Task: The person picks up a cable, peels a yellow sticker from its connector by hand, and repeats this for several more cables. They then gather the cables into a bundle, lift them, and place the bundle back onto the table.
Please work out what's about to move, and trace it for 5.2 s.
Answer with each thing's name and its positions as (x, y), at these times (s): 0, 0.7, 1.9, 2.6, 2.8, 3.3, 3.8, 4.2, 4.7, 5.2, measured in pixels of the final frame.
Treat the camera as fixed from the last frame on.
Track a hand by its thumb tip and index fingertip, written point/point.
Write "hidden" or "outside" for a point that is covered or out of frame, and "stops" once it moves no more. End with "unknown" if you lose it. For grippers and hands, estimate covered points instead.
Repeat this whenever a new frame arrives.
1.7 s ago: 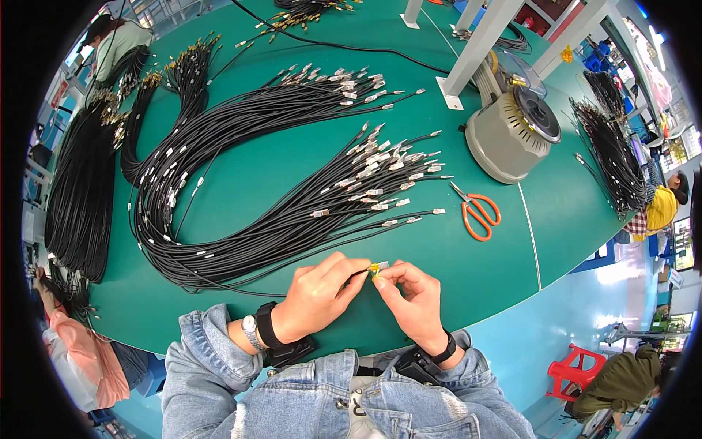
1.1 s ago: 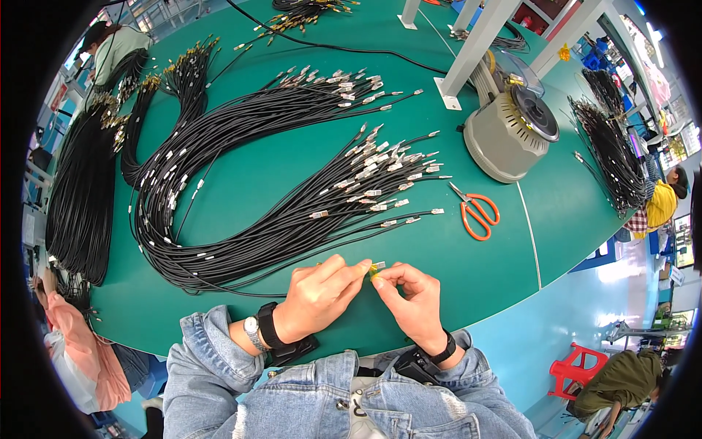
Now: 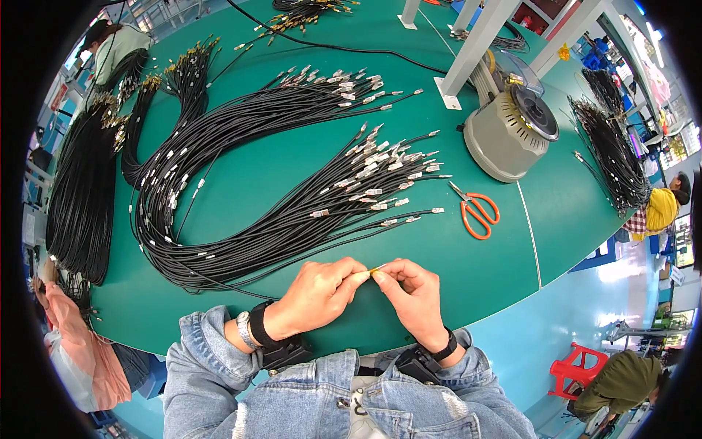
black cable with metal connector: (364, 273) (364, 283) (378, 323) stops
black cable with metal connector: (356, 238) (356, 238) (388, 230) (410, 242) (422, 245) (419, 252) (419, 253) (419, 255) (424, 254) (409, 256)
small yellow sticker: (373, 271) (371, 280) (403, 330) stops
small yellow sticker: hidden hidden (522, 126) (441, 251) (432, 254) (425, 253) (426, 252) (426, 254) (426, 260) (421, 255)
left hand: (364, 277)/(361, 279) (363, 275)/(362, 301) (373, 240)/(373, 232) (417, 251)/(413, 240) (410, 252)/(414, 246) (407, 257)/(412, 253) (401, 258)/(412, 254) (402, 261)/(413, 258) (400, 260)/(424, 251) (413, 261)/(415, 253)
right hand: (376, 275)/(375, 273) (373, 278)/(371, 270) (528, 127)/(521, 129) (441, 258)/(439, 261) (430, 261)/(428, 261) (424, 259)/(422, 262) (426, 262)/(424, 264) (425, 261)/(424, 267) (424, 265)/(420, 264) (424, 264)/(420, 260)

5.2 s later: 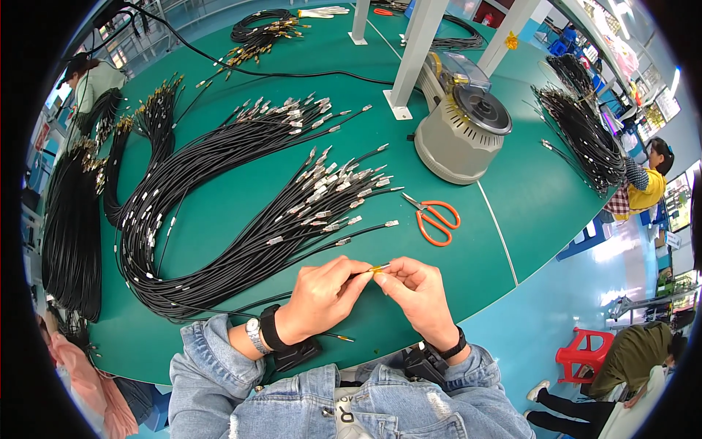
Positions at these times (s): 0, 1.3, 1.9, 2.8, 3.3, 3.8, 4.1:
black cable with metal connector: (362, 272) (365, 279) (367, 284) (338, 291) stops
black cable with metal connector: (319, 249) (319, 249) (319, 249) hidden hidden (334, 251) (329, 261)
black cable with metal connector: (364, 229) (364, 229) (364, 229) (369, 240) (368, 234) (360, 230) (353, 267)
small yellow sticker: (375, 270) (374, 273) (380, 278) (380, 287) stops
small yellow sticker: hidden hidden hidden (484, 114) (383, 258) (377, 260) (365, 271)
left hand: (367, 276)/(367, 268) (366, 275)/(363, 281) (373, 286)/(365, 282) (349, 250)/(344, 244) (333, 251)/(333, 243) (332, 254)/(329, 247) (334, 271)/(326, 266)
right hand: (378, 278)/(375, 275) (375, 272)/(372, 255) (444, 207)/(436, 201) (481, 125)/(476, 125) (388, 263)/(385, 264) (378, 269)/(375, 270) (364, 278)/(363, 278)

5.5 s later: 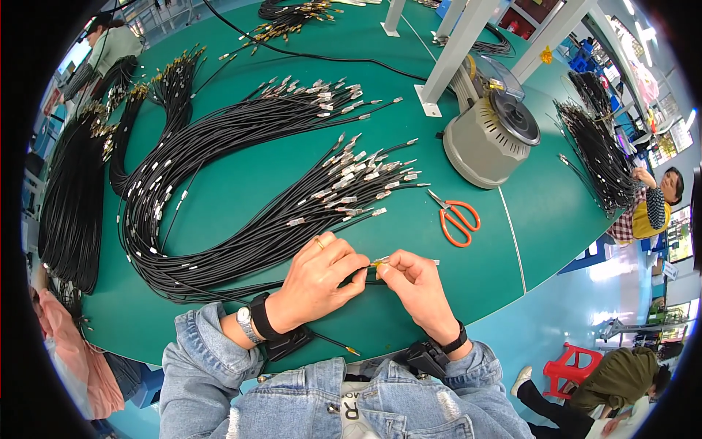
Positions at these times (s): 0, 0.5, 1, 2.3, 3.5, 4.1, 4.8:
orange-handled scissors: (455, 217) (455, 217) (455, 217) (455, 217) (414, 300) (412, 299) (418, 291)
black cable with metal connector: (365, 266) (365, 266) (370, 266) (363, 263) (360, 290) stops
small yellow sticker: (375, 264) (375, 265) (375, 266) (372, 265) (376, 289) (374, 291) (376, 286)

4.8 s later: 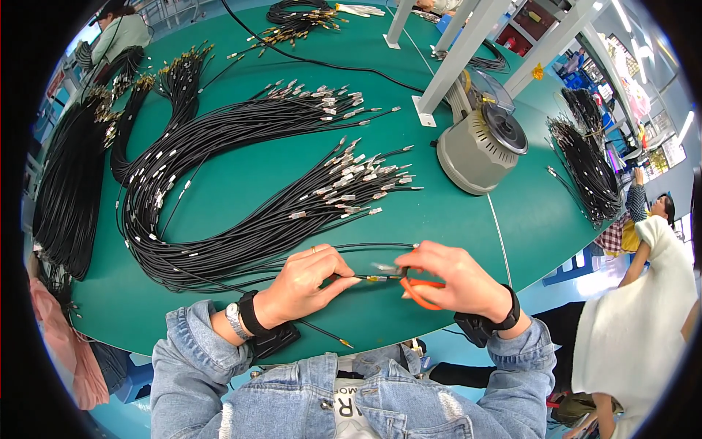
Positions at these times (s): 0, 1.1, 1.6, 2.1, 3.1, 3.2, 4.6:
orange-handled scissors: (411, 283) (443, 230) stops
black cable with metal connector: (356, 277) (366, 250) (360, 253) (360, 258) (376, 270) (374, 271) (367, 293)
small yellow sticker: (372, 279) (371, 250) (371, 253) (369, 257) (384, 267) (383, 267) (379, 294)
left hand: (354, 282)/(343, 278) (352, 255)/(362, 247) (354, 259)/(356, 252) (357, 262)/(352, 263) (377, 265)/(377, 283) (377, 266)/(377, 283) (379, 301)/(382, 287)
right hand: (412, 289)/(403, 264) (369, 265)/(369, 260) (372, 266)/(372, 266) (370, 266)/(370, 265) (388, 261)/(394, 260) (388, 259)/(395, 259) (427, 236)/(423, 241)

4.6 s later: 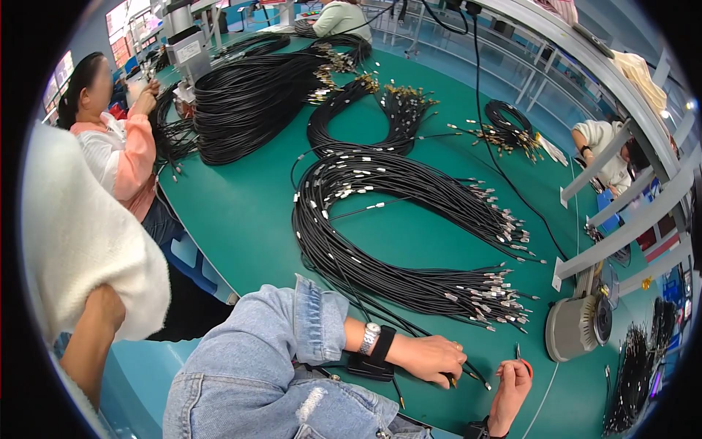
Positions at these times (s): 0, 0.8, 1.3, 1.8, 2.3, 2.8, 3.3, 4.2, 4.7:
black cable with metal connector: (474, 371) (474, 371) (474, 371) (474, 371) (474, 371) (474, 371) (479, 373) (497, 372) (496, 374)
small yellow sticker: hidden hidden hidden hidden (561, 339) (524, 355) (524, 374) (500, 380) (502, 379)
left hand: (445, 387)/(454, 379) (444, 353)/(453, 344) (443, 354)/(453, 343) (448, 358)/(454, 345) (453, 343)/(461, 333) (458, 325)/(466, 318) (473, 371)/(480, 363) (489, 370)/(501, 369) (486, 371)/(498, 370)
right hand: (509, 364)/(504, 366) (587, 338)/(582, 333) (588, 310)/(584, 306) (598, 315)/(597, 318) (564, 350)/(561, 345) (525, 361)/(522, 360) (527, 379)/(520, 380) (500, 384)/(495, 386) (503, 384)/(496, 387)

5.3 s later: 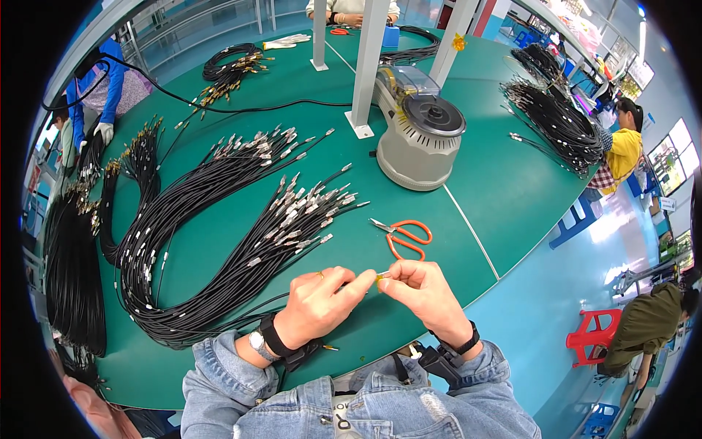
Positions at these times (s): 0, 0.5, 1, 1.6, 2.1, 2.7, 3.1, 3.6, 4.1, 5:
black cable with metal connector: (374, 278) (376, 279) (359, 282) (366, 279) (364, 277) (364, 275) (367, 282) (367, 293) (351, 305) (351, 305)
small yellow sticker: (380, 279) (378, 282) (375, 279) (375, 277) (371, 275) (368, 274) (371, 280) (382, 293) (383, 304) (383, 304)
left hand: (357, 287)/(365, 276) (355, 286)/(373, 272) (366, 285)/(370, 271) (364, 283)/(363, 278) (362, 280)/(364, 289) (360, 274)/(364, 288) (363, 280)/(368, 305) (365, 295)/(363, 284) (282, 288)/(279, 276) (272, 278)/(269, 274)
right hand: (382, 283)/(384, 288) (380, 285)/(385, 291) (377, 286)/(379, 287) (378, 282)/(380, 279) (374, 282)/(374, 279) (371, 279)/(371, 275) (372, 279)/(370, 275) (407, 248)/(398, 249) (427, 142)/(415, 141) (449, 96)/(445, 90)

